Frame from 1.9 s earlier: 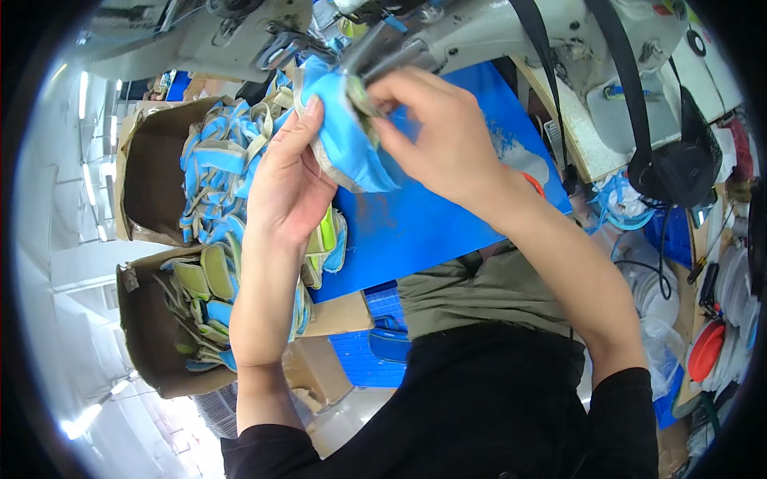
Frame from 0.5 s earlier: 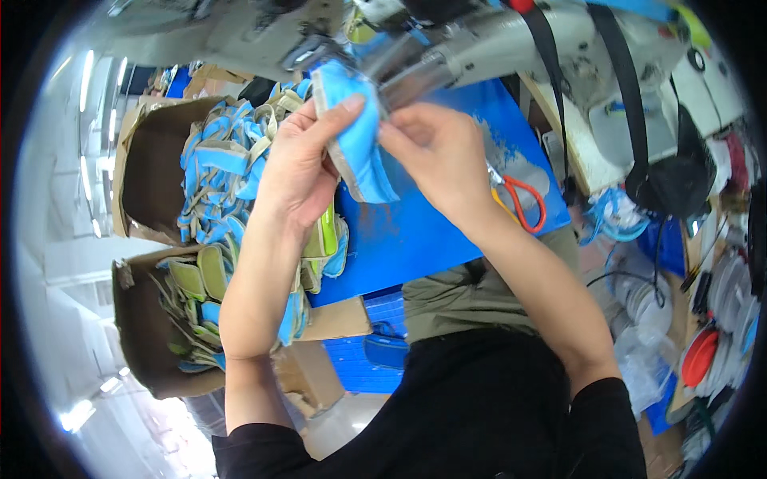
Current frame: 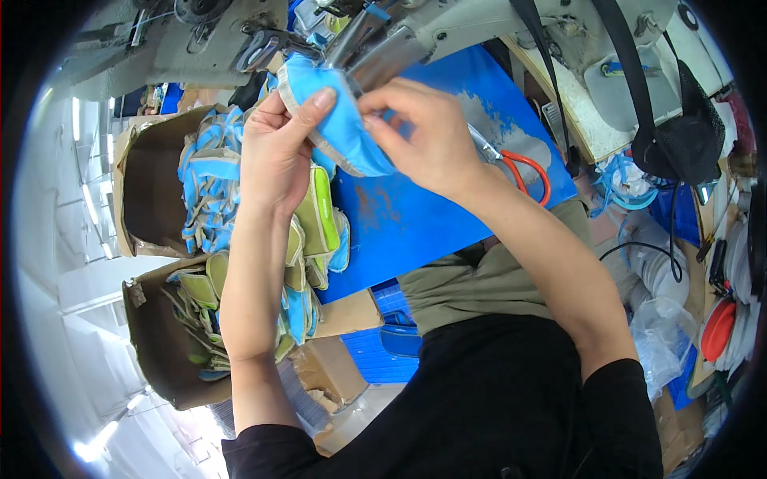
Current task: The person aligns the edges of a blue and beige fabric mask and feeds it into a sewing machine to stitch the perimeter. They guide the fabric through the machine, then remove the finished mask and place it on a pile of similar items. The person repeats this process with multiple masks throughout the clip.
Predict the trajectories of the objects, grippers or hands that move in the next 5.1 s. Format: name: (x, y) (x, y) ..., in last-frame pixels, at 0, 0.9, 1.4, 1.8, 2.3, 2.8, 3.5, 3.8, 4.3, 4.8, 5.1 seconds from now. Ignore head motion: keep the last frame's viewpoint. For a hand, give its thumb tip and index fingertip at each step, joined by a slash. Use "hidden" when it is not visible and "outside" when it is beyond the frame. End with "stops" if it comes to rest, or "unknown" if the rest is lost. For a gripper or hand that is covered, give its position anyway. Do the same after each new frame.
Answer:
blue and beige sewn pouch with green mesh lining: (336, 120) (355, 105) (362, 125) (368, 138) (374, 127) (375, 127) (370, 137) (368, 143) (358, 125) (348, 108) (340, 97)
left hand: (324, 97)/(321, 84) (360, 98)/(340, 68) (351, 79)/(334, 55) (352, 79)/(333, 58) (357, 84)/(332, 67) (359, 82)/(336, 66) (350, 80)/(329, 64) (352, 82)/(334, 63) (338, 83)/(324, 64) (332, 78)/(322, 58) (330, 80)/(324, 64)
right hand: (368, 122)/(364, 110) (384, 130)/(386, 115) (381, 126)/(380, 106) (383, 123)/(382, 105) (417, 100)/(417, 89) outside (359, 117)/(358, 96) (366, 114)/(367, 102) (362, 99)/(359, 92) (366, 98)/(360, 90) (384, 93)/(380, 70)

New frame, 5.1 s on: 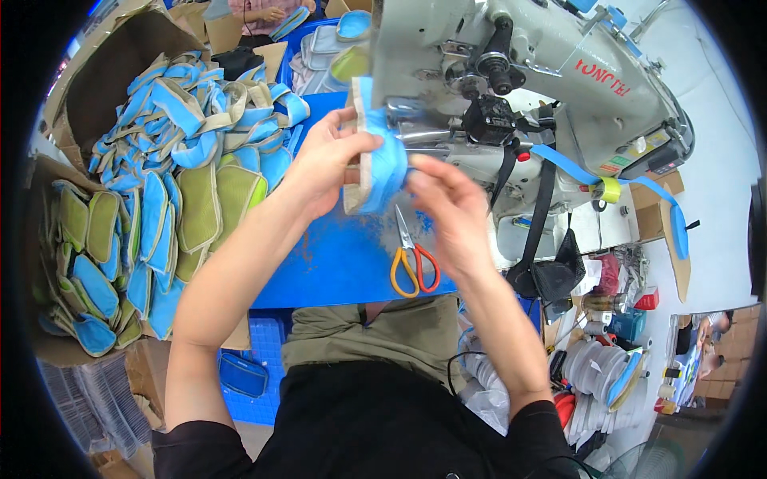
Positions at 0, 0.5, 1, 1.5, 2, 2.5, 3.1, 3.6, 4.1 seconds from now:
blue and beige sewn pouch with green mesh lining: (376, 153) (384, 146) (320, 186) (306, 194) (322, 205) (303, 245) (325, 283) (325, 282) (311, 276)
scissors with red and yellow handles: (411, 254) (411, 254) (411, 254) (403, 255) (375, 261) (416, 264) (410, 249) stops
left hand: (383, 139)/(367, 116) (385, 123)/(391, 134) (296, 179)/(315, 183) (300, 197)/(312, 204) (303, 192)/(321, 197) (261, 232)/(283, 224) (298, 234)/(298, 221) (260, 279)/(260, 267) (288, 306)/(277, 296)
right hand: (419, 178)/(417, 160) (694, 112)/(692, 118) (695, 163)/(693, 157) (420, 281)/(436, 243) (369, 292)/(383, 244) (409, 275)/(427, 259) (377, 254)/(383, 236) (344, 238)/(349, 219) (329, 294)/(308, 279)

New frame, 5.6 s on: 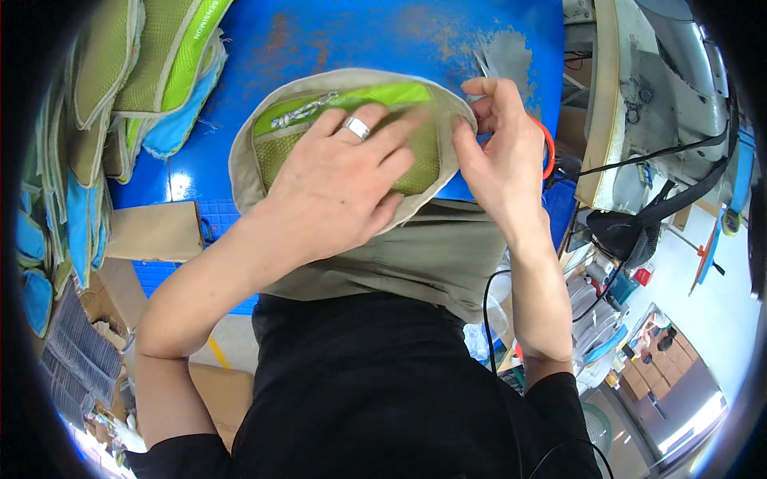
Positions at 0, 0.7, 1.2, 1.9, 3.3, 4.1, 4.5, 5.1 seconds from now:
blue and beige sewn pouch with green mesh lining: (351, 150) (357, 140) (354, 144) (355, 138) (486, 331) (468, 300) (446, 284) (409, 142)
left hand: (387, 196)/(400, 156) (379, 176)/(415, 133) (367, 182)/(416, 134) (451, 177)/(489, 166) (444, 365)/(456, 310) (450, 268)/(467, 267) (450, 247)/(475, 255) (369, 28)/(341, 28)
right hand: (462, 121)/(475, 94) (425, 217)/(420, 199) (425, 223)/(412, 212) (465, 223)/(488, 203) (491, 282)/(499, 280) (520, 213)/(491, 237) (508, 196)/(478, 210) (492, 213)/(502, 176)

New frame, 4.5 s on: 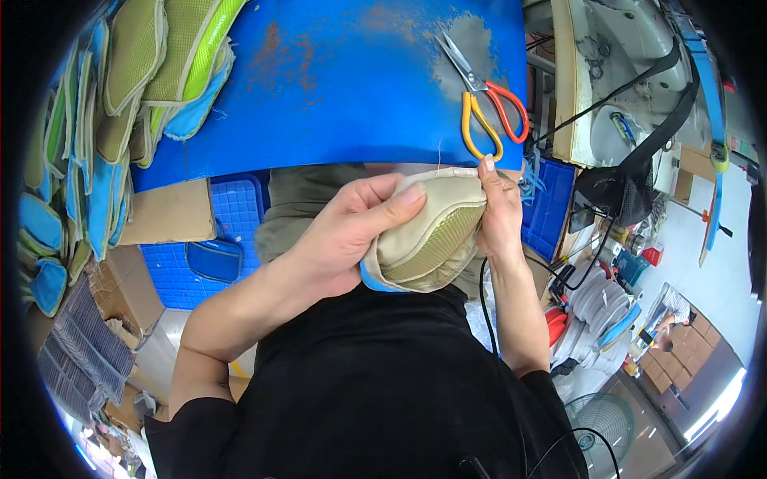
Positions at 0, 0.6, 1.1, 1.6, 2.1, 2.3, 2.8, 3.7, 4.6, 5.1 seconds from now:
blue and beige sewn pouch with green mesh lining: (425, 230) (376, 103) hidden hidden hidden hidden hidden hidden hidden hidden
blue and beige zippered fabric loop: hidden hidden hidden hidden hidden hidden (386, 26) (382, 56) (411, 78) (419, 104)
left hand: (418, 183)/(446, 195) (343, 28)/(321, 29) outside unknown
right hand: (487, 160)/(461, 177) (465, 166)/(471, 135) (484, 179)/(479, 156) (453, 181)/(449, 165) (439, 185)/(439, 162) (443, 184)/(445, 159) (393, 159)/(403, 96) (442, 239)/(463, 228) (431, 163)/(450, 162) (436, 156)/(466, 109)

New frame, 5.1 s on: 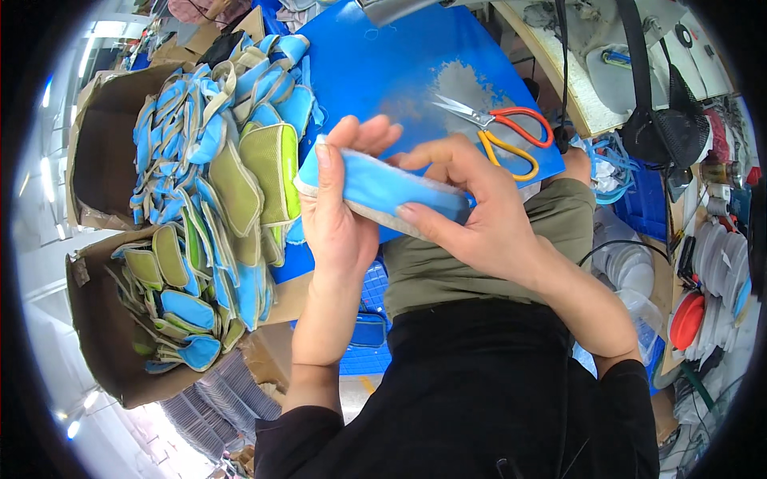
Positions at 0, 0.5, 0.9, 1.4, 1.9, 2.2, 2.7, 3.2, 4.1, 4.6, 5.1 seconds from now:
blue and beige zippered fabric loop: (381, 189) (378, 182) (374, 180) (376, 183) (368, 183) (365, 183) (361, 185) (358, 183) (348, 220) (365, 231) (394, 210)
left hand: (315, 153)/(352, 118) (365, 167)/(338, 106) (377, 169)/(312, 112) (357, 169)/(302, 126) (358, 173)/(303, 129) (363, 173)/(305, 126) (372, 174)/(308, 127) (367, 171)/(306, 126) (365, 207)/(303, 150) (368, 227)/(324, 173) (222, 259)/(215, 256)
right hand: (410, 212)/(414, 173) (414, 202)/(428, 188) (417, 191)/(437, 181) (445, 213)/(439, 169) (417, 208)/(438, 194) (408, 196)/(428, 181) (394, 193)/(397, 188) (399, 190)/(419, 182) (389, 222)/(399, 216) (414, 229)/(422, 225) (453, 209)/(448, 209)

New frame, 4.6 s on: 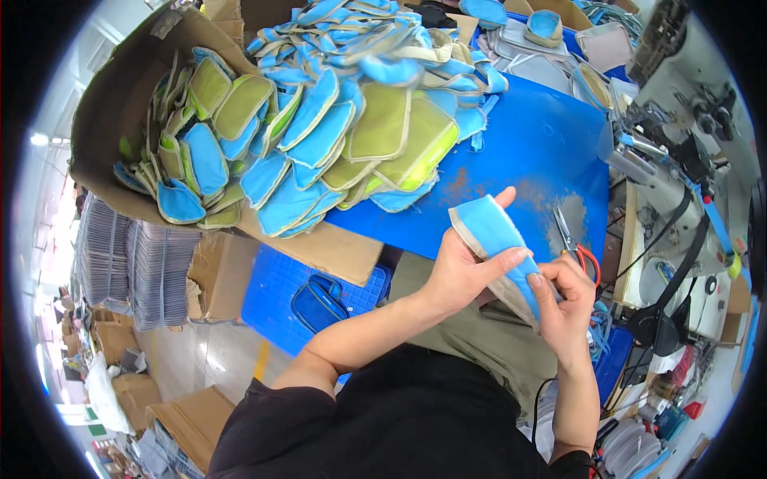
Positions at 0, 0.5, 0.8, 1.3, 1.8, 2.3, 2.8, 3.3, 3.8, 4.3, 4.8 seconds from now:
blue and beige zippered fabric loop: (501, 254) (498, 254) (486, 251) (488, 252) (505, 296) (521, 253) (536, 261) (533, 264) (541, 258) (549, 258) (551, 256)
green mesh panel with blue backing: (283, 117) (283, 117) (277, 113) (369, 96) (460, 132) (531, 165) (550, 191) (551, 203) (556, 221) (559, 235) (560, 237)
left hand: (520, 254)/(508, 197) (316, 158)/(312, 149) (269, 128)/(262, 118) (299, 105)/(305, 90) (394, 134)/(408, 109) (474, 192)/(479, 181) (530, 201)/(540, 211) (531, 231)/(533, 240) (540, 244)/(538, 228) (546, 228)/(543, 222) (542, 230)/(538, 226)
right hand: (531, 278)/(536, 279) (539, 284)/(539, 282) (527, 288)/(527, 283) (512, 298)/(514, 290) (508, 341)/(507, 331) (564, 241)/(566, 234) (559, 256)/(569, 248) (564, 259)/(572, 254) (558, 271)/(564, 267) (564, 271)/(573, 266) (571, 271)/(581, 275)

